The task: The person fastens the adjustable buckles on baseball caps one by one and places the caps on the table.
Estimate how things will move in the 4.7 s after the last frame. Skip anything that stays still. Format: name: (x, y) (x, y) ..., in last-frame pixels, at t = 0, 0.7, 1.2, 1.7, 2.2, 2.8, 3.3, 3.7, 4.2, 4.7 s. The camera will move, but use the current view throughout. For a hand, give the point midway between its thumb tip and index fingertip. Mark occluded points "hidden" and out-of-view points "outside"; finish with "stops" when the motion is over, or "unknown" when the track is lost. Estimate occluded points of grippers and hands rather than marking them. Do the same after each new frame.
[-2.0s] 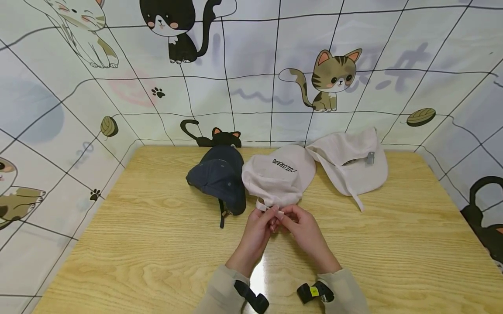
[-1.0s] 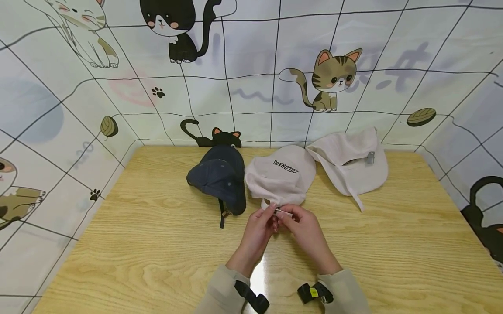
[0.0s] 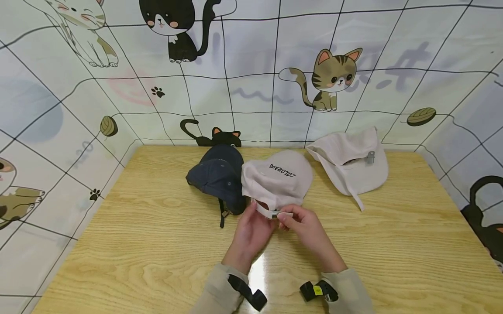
beige COLORADO baseball cap: (277, 179) (278, 177) (278, 177) (278, 177) (277, 178) (278, 178) (282, 185) (281, 188) (282, 191) (283, 192)
left hand: (263, 197) (280, 210) (285, 212) (281, 211) (272, 205) (264, 200) (260, 198) (261, 198) stops
right hand: (282, 216) (285, 212) (286, 213) (292, 210) (292, 208) (306, 199) (316, 197) stops

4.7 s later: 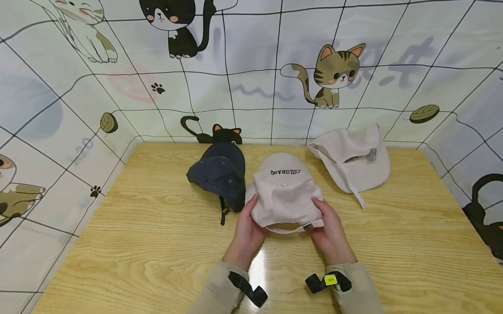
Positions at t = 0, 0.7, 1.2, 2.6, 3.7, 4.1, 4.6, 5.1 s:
beige COLORADO baseball cap: (284, 190) (282, 193) (282, 193) (282, 193) (284, 192) (290, 189) (287, 187) (282, 179)

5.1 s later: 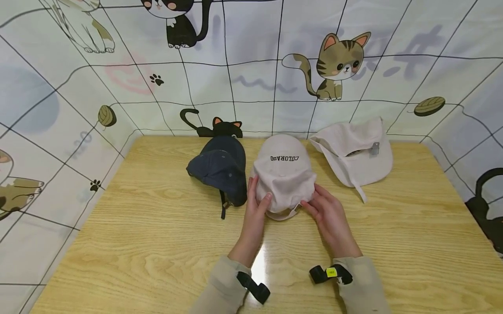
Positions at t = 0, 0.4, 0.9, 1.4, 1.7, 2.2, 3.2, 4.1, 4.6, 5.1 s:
pale pink-white baseball cap: (355, 153) (355, 153) (355, 153) (355, 153) (355, 153) (355, 153) (354, 163) (337, 153) (352, 164) (352, 180)
left hand: (266, 184) (261, 182) (247, 186) (285, 201) (303, 210) (308, 219) (308, 216) (312, 167) (311, 152) (319, 170)
right hand: (315, 189) (310, 189) (314, 187) (344, 171) (374, 156) (395, 139) (375, 138) (396, 157) (409, 206) (400, 219)

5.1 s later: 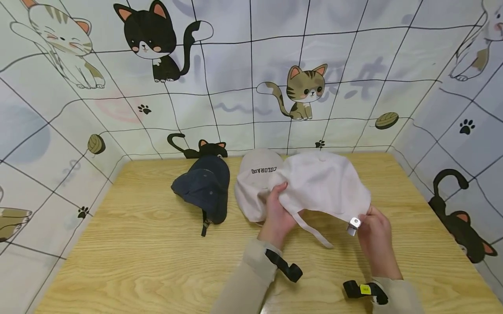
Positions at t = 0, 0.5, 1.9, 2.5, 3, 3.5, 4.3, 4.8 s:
pale pink-white baseball cap: (322, 186) (314, 191) (311, 188) (305, 172) (307, 177) (306, 183) stops
left hand: (295, 180) (286, 188) (300, 220) (285, 204) (291, 208) (294, 211) (285, 210) (287, 209)
right hand: (363, 216) (344, 222) (322, 220) (310, 201) (308, 203) (300, 211) stops

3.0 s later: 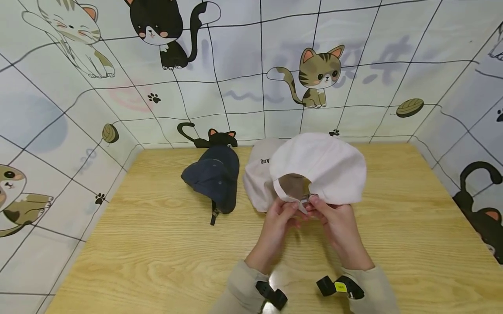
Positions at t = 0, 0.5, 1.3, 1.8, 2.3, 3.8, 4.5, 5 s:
left hand: (301, 202) (303, 205) (295, 204) (297, 203) (312, 214) (295, 198) (298, 203) (298, 206)
right hand: (319, 196) (311, 205) (308, 206) (309, 205) (322, 199) (316, 201) (312, 204) (311, 208)

